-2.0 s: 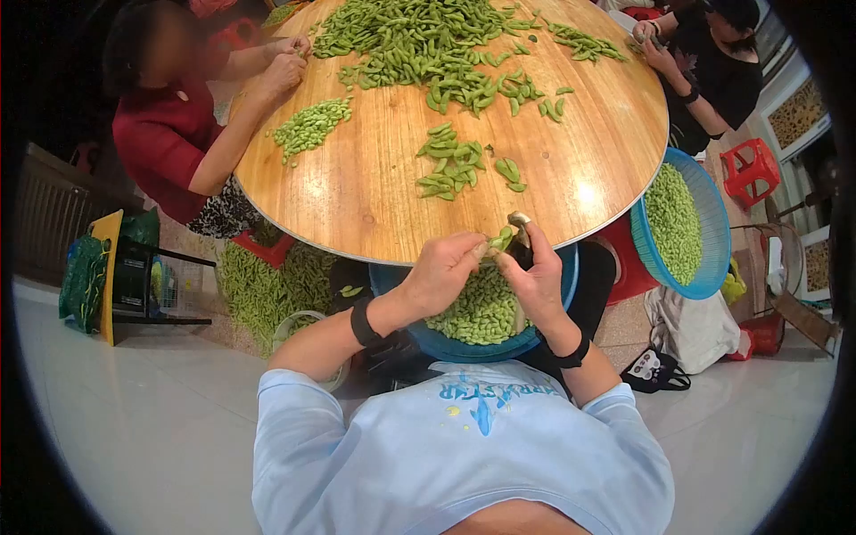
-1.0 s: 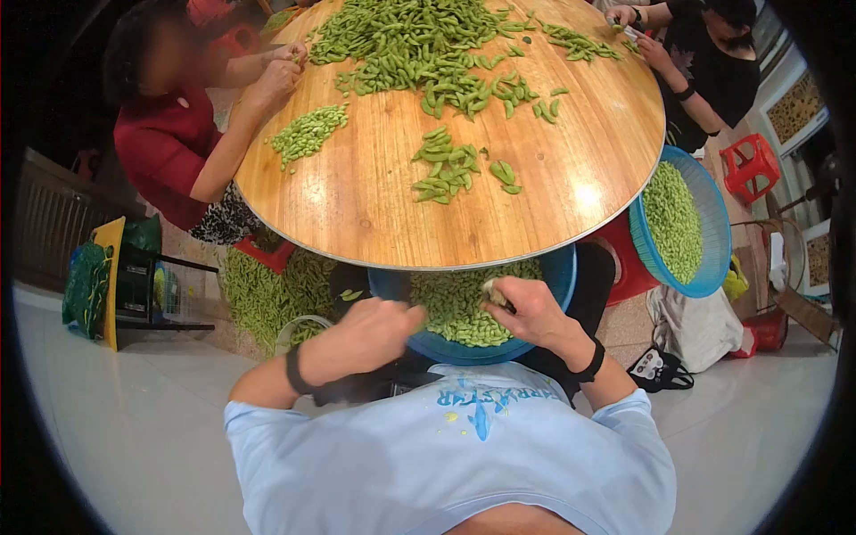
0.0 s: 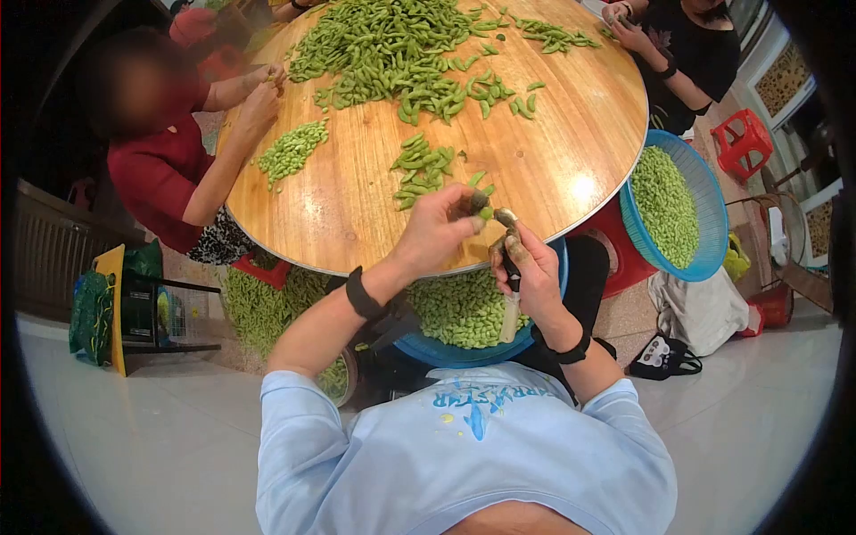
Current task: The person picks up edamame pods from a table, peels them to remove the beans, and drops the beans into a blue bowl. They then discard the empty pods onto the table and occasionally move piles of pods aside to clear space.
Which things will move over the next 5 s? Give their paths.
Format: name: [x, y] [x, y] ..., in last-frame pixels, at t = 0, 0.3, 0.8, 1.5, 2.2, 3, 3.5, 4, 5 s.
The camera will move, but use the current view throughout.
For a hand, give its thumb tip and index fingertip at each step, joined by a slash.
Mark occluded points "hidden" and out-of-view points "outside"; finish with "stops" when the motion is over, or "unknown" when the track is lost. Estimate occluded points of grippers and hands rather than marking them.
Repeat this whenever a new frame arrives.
small knife with black and cream handle: [512, 284] [500, 291] [501, 294] [503, 298] [517, 290] [502, 297] [499, 296] [503, 300] [499, 288]
green edamame pod: [484, 213] [480, 235] [476, 246] hidden hidden hidden hidden hidden hidden
green edamame pod: [476, 178] [476, 178] [476, 178] [476, 178] [475, 203] [482, 239] [479, 241] [481, 254] [479, 261]
left hand: [483, 222]/[479, 201] [476, 242]/[471, 218] [465, 244]/[459, 221] [396, 298]/[399, 292] [463, 199]/[473, 193] [472, 238]/[480, 236] [470, 242]/[476, 237] [462, 253]/[478, 247] [467, 268]/[468, 259]
right hand: [515, 240]/[499, 218] [494, 253]/[479, 228] [492, 257]/[471, 234] [486, 303]/[487, 288] [515, 257]/[500, 237] [502, 253]/[489, 229] [497, 262]/[487, 230] [497, 262]/[479, 245] [484, 265]/[483, 245]

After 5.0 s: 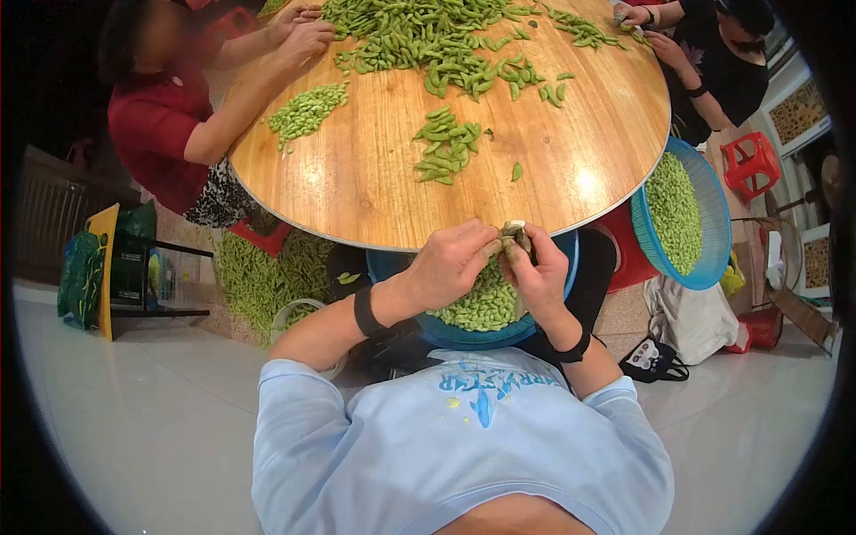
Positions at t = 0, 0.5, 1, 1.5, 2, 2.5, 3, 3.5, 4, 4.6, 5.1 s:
small knife with black and cream handle: [520, 272] [515, 277] [553, 283] [556, 285] [550, 282] [535, 280] [521, 280] [522, 284] [515, 292] [525, 255] [506, 273]
green edamame pod: [516, 171] [516, 171] [516, 171] [516, 171] [521, 169] [527, 216] [510, 221] [508, 234] [502, 223] [506, 236] hidden
left hand: [493, 248]/[494, 239] [401, 296]/[396, 295] [459, 251]/[468, 235] [354, 314]/[354, 307] [519, 166]/[513, 159] [524, 220]/[530, 214] [504, 220]/[498, 196] [498, 224]/[494, 202] [490, 227]/[498, 213] [488, 248]/[496, 237] [408, 217]/[409, 215]
right hand: [507, 247]/[507, 227] [498, 284]/[500, 275] [538, 268]/[534, 264] [559, 247]/[540, 246] [557, 237]/[538, 227] [543, 232]/[525, 214] [527, 237]/[509, 215] [523, 244]/[501, 227] [519, 231]/[500, 224] [507, 244]/[511, 227] [495, 280]/[492, 259]

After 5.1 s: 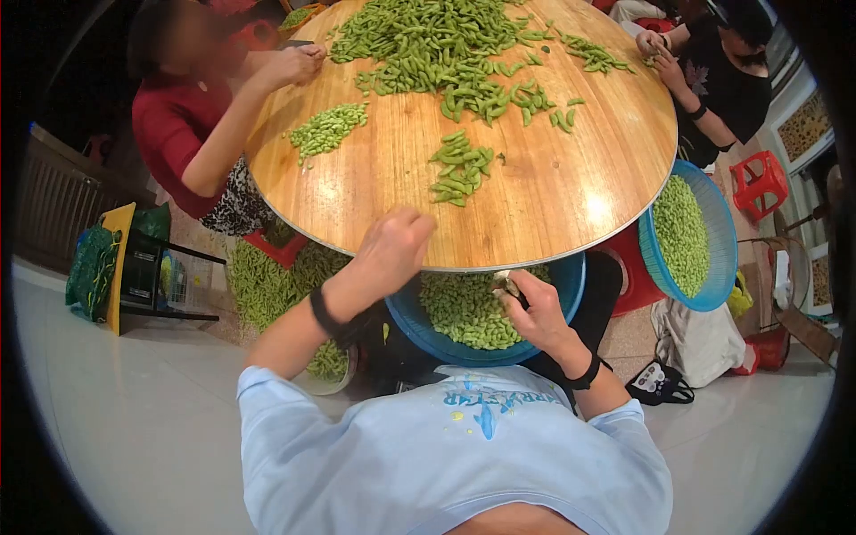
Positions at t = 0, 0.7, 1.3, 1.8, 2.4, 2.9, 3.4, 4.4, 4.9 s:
small knife with black and cream handle: [514, 292] [505, 290] [499, 292] [493, 297] [492, 301] [503, 295] [495, 273] [504, 271] [503, 273]
green edamame pod: hidden [471, 225] [480, 245] [475, 246] [474, 250] [476, 259] [472, 270] stops
left hand: [422, 235]/[423, 234] [460, 230]/[464, 225] [475, 259]/[481, 246] [462, 259]/[468, 244] [466, 256]/[467, 252] [466, 265]/[470, 263] [458, 279]/[460, 269] [464, 274]/[467, 272] [464, 277]/[471, 277]
right hand: [502, 298]/[501, 278] [501, 249]/[488, 227] [491, 257]/[484, 226] [483, 264]/[475, 233] [483, 268]/[472, 236] [490, 263]/[480, 244] [484, 278]/[481, 263] [487, 273]/[484, 259] [485, 281]/[484, 264]

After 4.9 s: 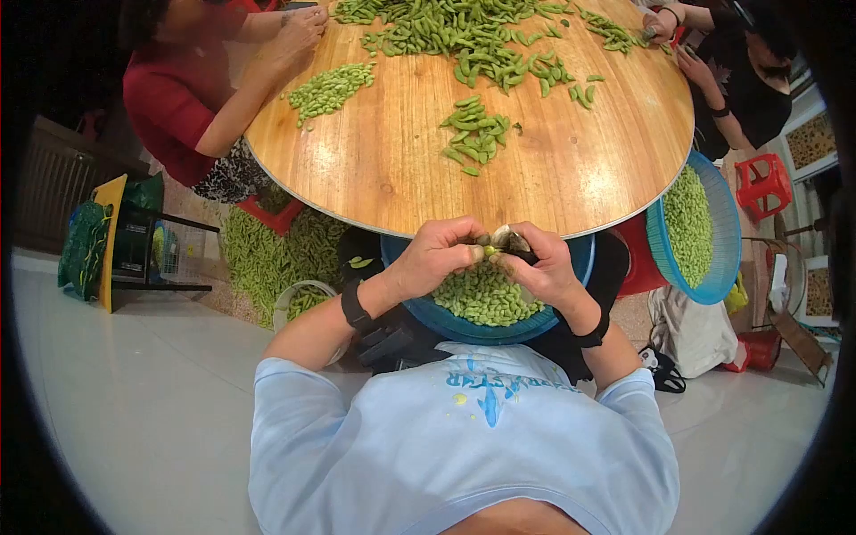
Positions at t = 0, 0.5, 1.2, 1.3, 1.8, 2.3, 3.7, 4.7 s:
small knife with black and cream handle: [520, 250] [443, 283] [499, 321] [498, 320] [513, 290] [511, 283] [508, 269] [531, 265]
green edamame pod: [490, 250] [419, 279] hidden hidden hidden hidden hidden hidden
green edamame pod: hidden hidden hidden [447, 143] [442, 144] [487, 221] hidden hidden
left hand: [479, 253]/[486, 253] [409, 279]/[416, 269] [452, 154]/[440, 148] [444, 150]/[435, 144] [442, 149]/[433, 142] [483, 224]/[485, 219] [387, 252]/[381, 247] [466, 155]/[478, 145]
right hand: [500, 258]/[500, 239] [431, 300]/[425, 272] [486, 281]/[473, 280] [484, 280]/[469, 280] [507, 250]/[488, 238] [509, 241]/[492, 210] [493, 270]/[492, 252] [508, 268]/[511, 253]

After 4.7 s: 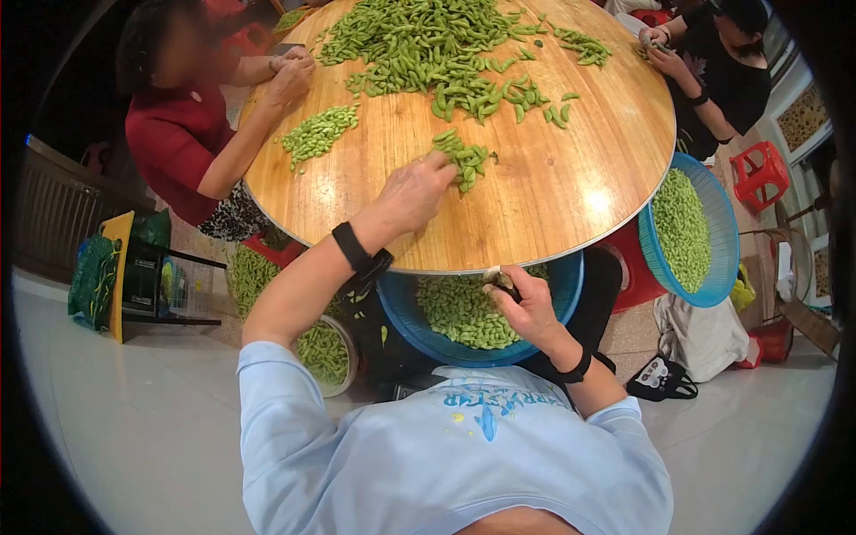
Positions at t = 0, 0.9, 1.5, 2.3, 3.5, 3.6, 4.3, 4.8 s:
small knife with black and cream handle: [510, 289] [501, 302] [505, 308] [498, 314] [494, 286] [496, 283] [490, 301] [505, 289]
green edamame pod: [451, 163] [478, 242] [480, 250] [476, 252] [480, 282] [477, 280] hidden hidden
green edamame pod: hidden hidden hidden hidden hidden hidden [447, 162] [430, 203]
left hand: [442, 189]/[453, 178] [467, 254]/[473, 252] [463, 252]/[473, 251] [465, 264]/[461, 270] [471, 288]/[469, 287] [474, 287]/[467, 291] [440, 187]/[449, 177] [417, 204]/[422, 201]
right hand: [488, 293]/[489, 279] [497, 259]/[479, 233] [500, 262]/[478, 243] [491, 265]/[475, 264] [488, 288]/[485, 261] [490, 287]/[486, 261] [486, 305]/[483, 293] [491, 290]/[487, 277]

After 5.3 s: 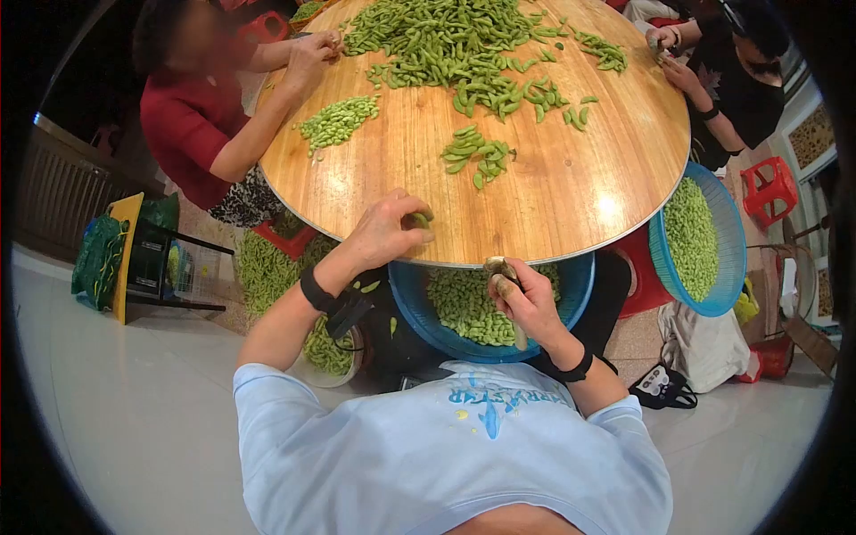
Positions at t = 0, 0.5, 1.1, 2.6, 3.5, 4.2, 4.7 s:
small knife with black and cream handle: [514, 302] [512, 303] [509, 311] [521, 272] [523, 295] [531, 292] [514, 301]
green edamame pod: [420, 219] [414, 220] [493, 248] [500, 254] hidden hidden hidden
green edamame pod: hidden hidden hidden hidden hidden [483, 181] [497, 249]
left hand: [425, 232]/[422, 219] [408, 232]/[416, 219] [482, 257]/[479, 257] [481, 261]/[487, 253] [346, 261]/[358, 249] [483, 198]/[481, 194] [491, 252]/[495, 251]
right hand: [498, 282]/[488, 271] [495, 285]/[484, 273] [506, 274]/[487, 244] [498, 268]/[510, 237] [513, 293]/[511, 279] [526, 269]/[516, 245] [508, 267]/[498, 236]

